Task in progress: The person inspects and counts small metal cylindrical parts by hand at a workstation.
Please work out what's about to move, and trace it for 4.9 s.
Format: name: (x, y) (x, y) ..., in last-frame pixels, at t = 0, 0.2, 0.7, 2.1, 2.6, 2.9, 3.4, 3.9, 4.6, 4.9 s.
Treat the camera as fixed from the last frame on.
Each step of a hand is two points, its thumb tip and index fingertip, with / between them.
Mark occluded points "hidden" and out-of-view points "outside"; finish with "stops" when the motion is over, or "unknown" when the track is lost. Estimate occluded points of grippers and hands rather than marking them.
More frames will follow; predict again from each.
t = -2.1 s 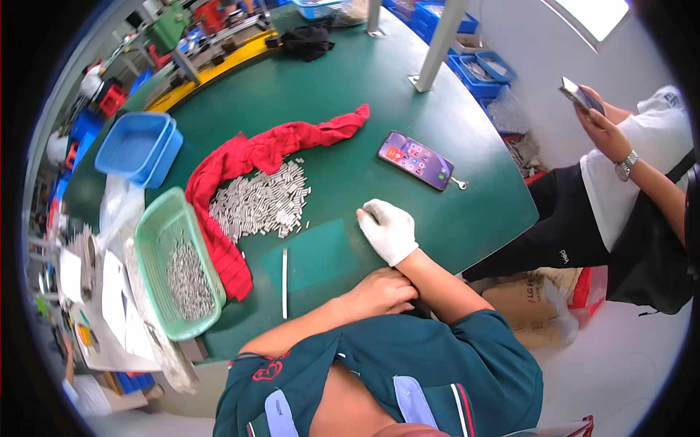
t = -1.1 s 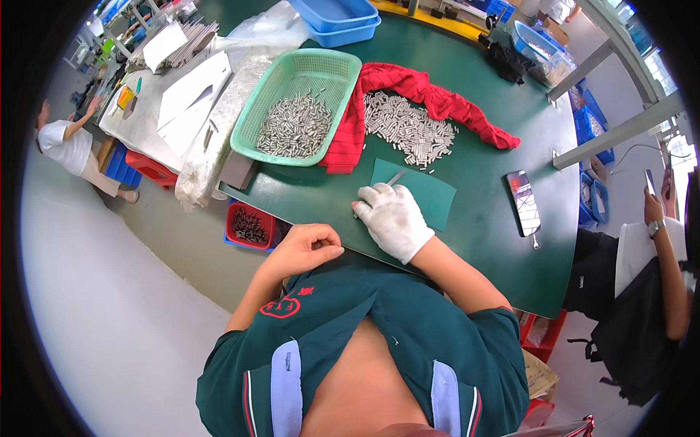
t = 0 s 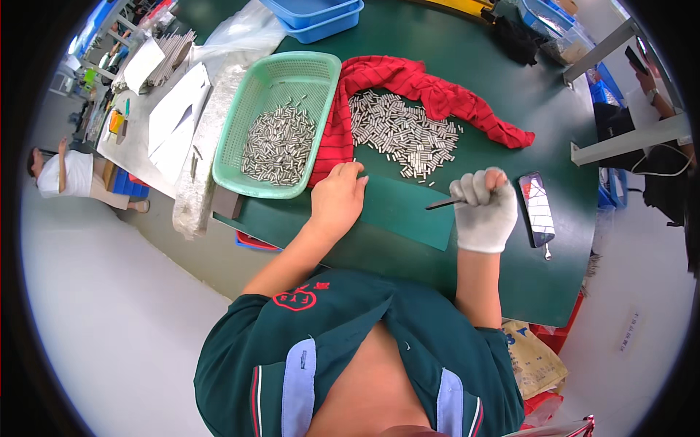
slim flat metal hand tool: (448, 202) (442, 205) hidden (417, 207) (431, 192) (426, 191) (422, 189) (421, 191) (420, 187) (412, 197)
small silver cylindrical pin: (354, 161) (353, 162) hidden hidden (388, 202) (389, 202) (389, 203) (389, 203) (381, 196) (371, 191)
left hand: (363, 178)/(357, 167) (355, 172)/(349, 162) (349, 165)/(347, 163) (383, 202)/(386, 197) stops
right hand: (507, 175)/(494, 180) (498, 188)/(480, 201) (436, 196)/(425, 205) (460, 190)/(434, 200) (476, 171)/(441, 197) (462, 166)/(433, 192) (456, 164)/(427, 191) (450, 164)/(424, 191) (452, 163)/(424, 187) (385, 195)/(381, 195)

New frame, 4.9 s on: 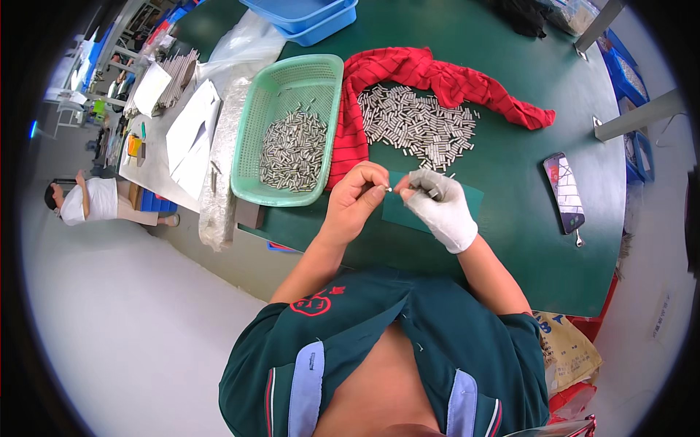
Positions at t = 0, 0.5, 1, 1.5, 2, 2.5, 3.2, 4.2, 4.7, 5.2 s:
slim flat metal hand tool: (431, 191) (425, 194) (440, 190) (455, 185) (452, 187) (484, 197) (449, 182) (440, 182) stops
small silver cylindrical pin: hidden hidden hidden (428, 168) (415, 175) (417, 180) (407, 196) stops
left hand: (384, 190)/(383, 187) (387, 194)/(385, 192) (296, 150)/(294, 145) (421, 171)/(423, 165) (410, 177)/(412, 168) (411, 181)/(414, 174) (399, 195)/(400, 191) stops
right hand: (403, 192)/(400, 192) (398, 196)/(393, 198) (484, 154)/(475, 157) (468, 153)/(460, 162) (463, 165)/(457, 168) (498, 209)/(473, 193) (478, 154)/(452, 182) (461, 155)/(441, 180) (461, 154)/(443, 180) (454, 157)/(438, 179)

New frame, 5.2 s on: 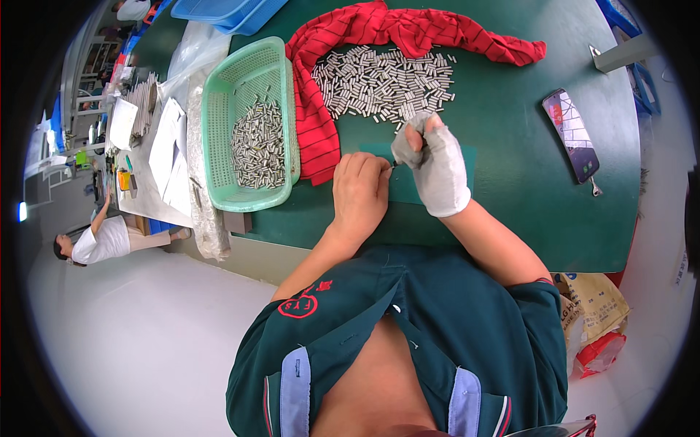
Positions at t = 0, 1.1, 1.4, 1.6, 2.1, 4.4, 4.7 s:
slim flat metal hand tool: (417, 151) (421, 152) (406, 158) (407, 159) (405, 160) (412, 145) (413, 144)
small silver cylindrical pin: (392, 168) (363, 158) (368, 166) (368, 166) (368, 166) (384, 167) (384, 167)
left hand: (384, 170)/(383, 168) (363, 161)/(358, 158) (362, 165)/(358, 164) (363, 166)/(359, 164) (363, 166)/(358, 164) (378, 170)/(376, 168) unknown
right hand: (430, 116)/(417, 145) (384, 153)/(384, 154) (372, 167)/(373, 162) (372, 168)/(373, 164) (375, 168)/(374, 166) (430, 109)/(420, 139) (432, 107)/(419, 140)

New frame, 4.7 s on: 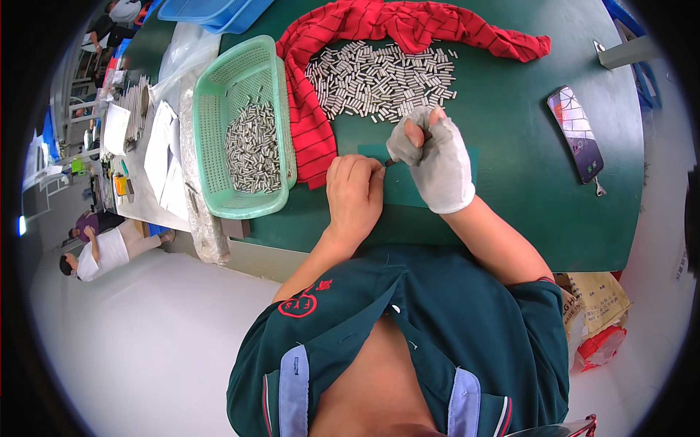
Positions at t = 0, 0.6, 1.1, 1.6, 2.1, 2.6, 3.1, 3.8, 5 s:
slim flat metal hand tool: (413, 147) (408, 155) (407, 155) (396, 166) (399, 160) (427, 154) (457, 147) (450, 151) (425, 152)
small silver cylindrical pin: (383, 168) (383, 170) (380, 164) (355, 171) (363, 167) hidden hidden hidden hidden
small silver cylindrical pin: hidden hidden hidden hidden hidden hidden (416, 135) (408, 144) (392, 165)
right hand: (433, 108)/(420, 143) (426, 121)/(413, 151) (419, 122)/(405, 151) (363, 176)/(363, 173) (368, 170)/(365, 168) (390, 146)/(388, 152) (483, 102)/(478, 115) (477, 129)/(469, 141) (447, 112)/(431, 141)

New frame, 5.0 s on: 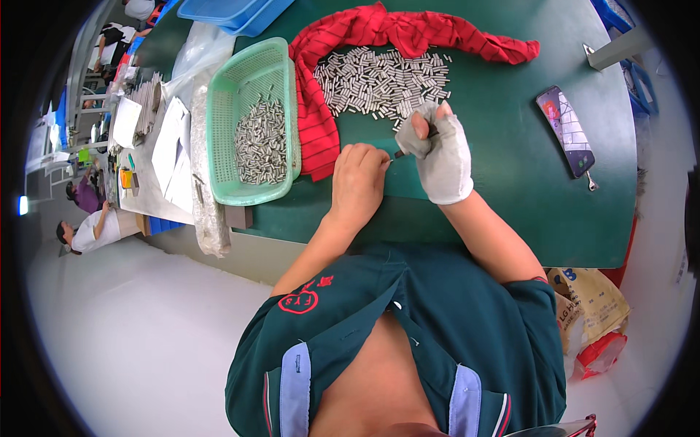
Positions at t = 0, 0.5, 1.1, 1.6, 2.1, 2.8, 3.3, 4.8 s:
slim flat metal hand tool: (420, 142) (417, 139) (416, 140) (405, 149) (409, 146) (399, 156) (405, 147) (403, 143)
small silver cylindrical pin: (390, 161) (390, 162) (389, 163) (390, 166) (371, 152) (364, 161) (363, 162) hidden
left hand: (382, 163)/(382, 159) (383, 164)/(382, 160) (382, 164)/(382, 160) (383, 168)/(382, 165) (367, 155)/(364, 153) (358, 162)/(354, 159) (360, 162)/(356, 159) unknown
right hand: (440, 105)/(426, 132) (425, 107)/(418, 131) (425, 104)/(414, 133) (415, 123)/(409, 152) (426, 114)/(413, 144) (370, 164)/(366, 162) (379, 153)/(376, 152) (419, 104)/(409, 139)

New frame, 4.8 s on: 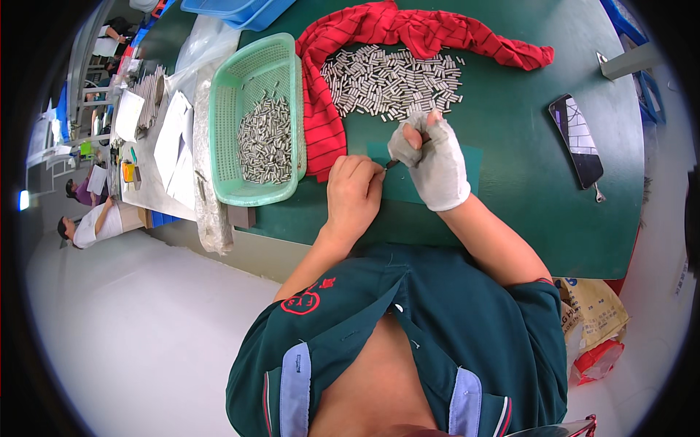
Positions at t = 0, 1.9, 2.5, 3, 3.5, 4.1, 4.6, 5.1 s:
slim flat metal hand tool: (412, 149) (411, 151) (411, 150) (411, 149) (410, 150) (408, 151) (401, 159) (407, 154)

